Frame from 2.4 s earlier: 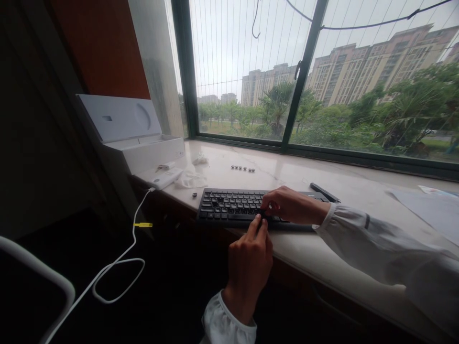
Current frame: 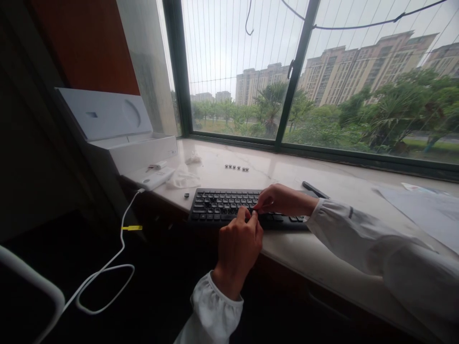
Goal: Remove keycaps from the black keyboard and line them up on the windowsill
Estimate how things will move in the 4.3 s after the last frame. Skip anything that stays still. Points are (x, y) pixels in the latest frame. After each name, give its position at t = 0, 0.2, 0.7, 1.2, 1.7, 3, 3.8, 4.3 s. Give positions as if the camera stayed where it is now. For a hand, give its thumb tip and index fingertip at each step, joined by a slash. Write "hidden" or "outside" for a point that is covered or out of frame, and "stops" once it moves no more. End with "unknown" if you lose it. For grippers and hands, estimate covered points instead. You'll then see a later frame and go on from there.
black keycap: (247, 170) (247, 170) (247, 170) (247, 170) (247, 170) (249, 168) (250, 197) hidden
left hand: (256, 221)/(258, 218) (256, 222)/(259, 220) (256, 222)/(259, 222) (256, 225)/(260, 214) (269, 249)/(276, 237) (269, 275)/(270, 246) (242, 214)/(241, 205) (250, 203)/(251, 198)
right hand: (257, 213)/(256, 211) (257, 213)/(256, 212) (258, 212)/(257, 213) (257, 205)/(258, 205) (261, 209)/(260, 210) (249, 169)/(252, 169) (256, 202)/(253, 197) (255, 204)/(251, 200)

